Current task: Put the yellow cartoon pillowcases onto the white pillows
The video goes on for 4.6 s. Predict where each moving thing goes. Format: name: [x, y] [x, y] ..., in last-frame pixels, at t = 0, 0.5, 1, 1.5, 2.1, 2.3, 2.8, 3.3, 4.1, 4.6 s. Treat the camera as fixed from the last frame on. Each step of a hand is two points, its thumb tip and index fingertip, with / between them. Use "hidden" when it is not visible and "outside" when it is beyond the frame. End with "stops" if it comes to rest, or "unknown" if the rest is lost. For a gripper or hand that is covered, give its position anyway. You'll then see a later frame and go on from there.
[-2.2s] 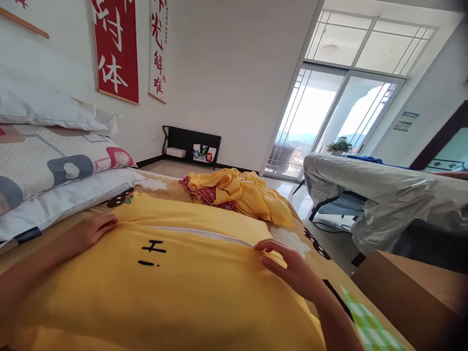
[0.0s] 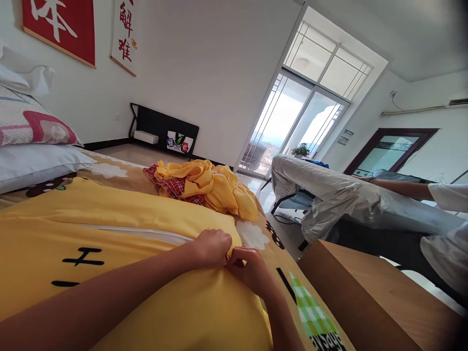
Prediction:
pillow in yellow bunny pillowcase: [132, 263] [131, 263] [131, 263] [131, 277] [128, 288] [128, 289] [123, 291] [125, 286] [126, 304] [135, 296]
left hand: [225, 258]/[225, 257] [225, 251]/[225, 253] [219, 253]/[220, 250] [202, 235]/[203, 240] [176, 230]/[177, 237] [170, 233]/[174, 239] [177, 240]/[173, 244] [178, 235]/[175, 239] [164, 232]/[152, 241] [178, 245]/[174, 244]
right hand: [230, 263]/[234, 272] [229, 260]/[225, 257] [224, 257]/[223, 262] [219, 251]/[217, 238] [212, 256]/[200, 256] [211, 266]/[194, 243] [204, 269]/[179, 260] [198, 280]/[187, 251] [195, 284]/[177, 256] [197, 283]/[178, 256]

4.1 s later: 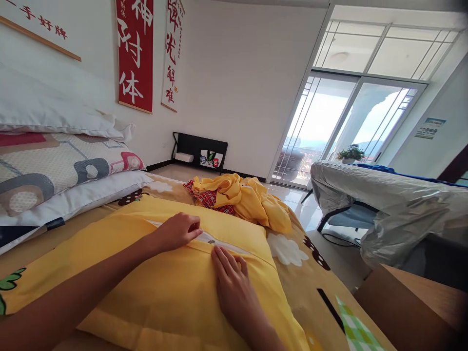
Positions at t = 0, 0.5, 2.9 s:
pillow in yellow bunny pillowcase: [179, 278] [184, 276] [176, 259]
left hand: [203, 230]/[194, 236] [213, 243]/[210, 243] [122, 218]/[127, 217]
right hand: [227, 278]/[212, 253] [228, 277]/[213, 253] [244, 257]/[244, 245]

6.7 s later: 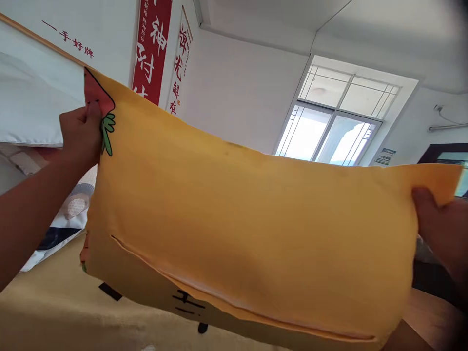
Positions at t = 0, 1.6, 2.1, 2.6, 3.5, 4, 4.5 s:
pillow in yellow bunny pillowcase: [245, 234] hidden hidden [212, 269] [187, 273] [203, 262] [189, 289]

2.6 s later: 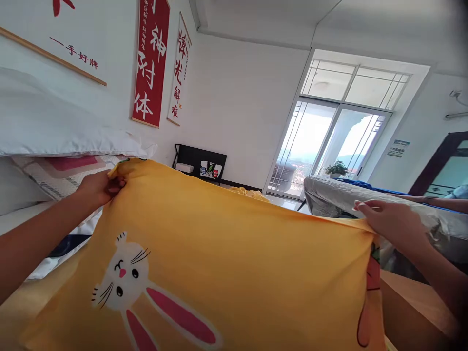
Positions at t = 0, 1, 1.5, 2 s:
pillow in yellow bunny pillowcase: [223, 273] [196, 276] [213, 265] [200, 294]
right hand: [356, 206]/[358, 211] [297, 288]/[291, 288] [317, 273]/[311, 280] [324, 268]/[321, 267]

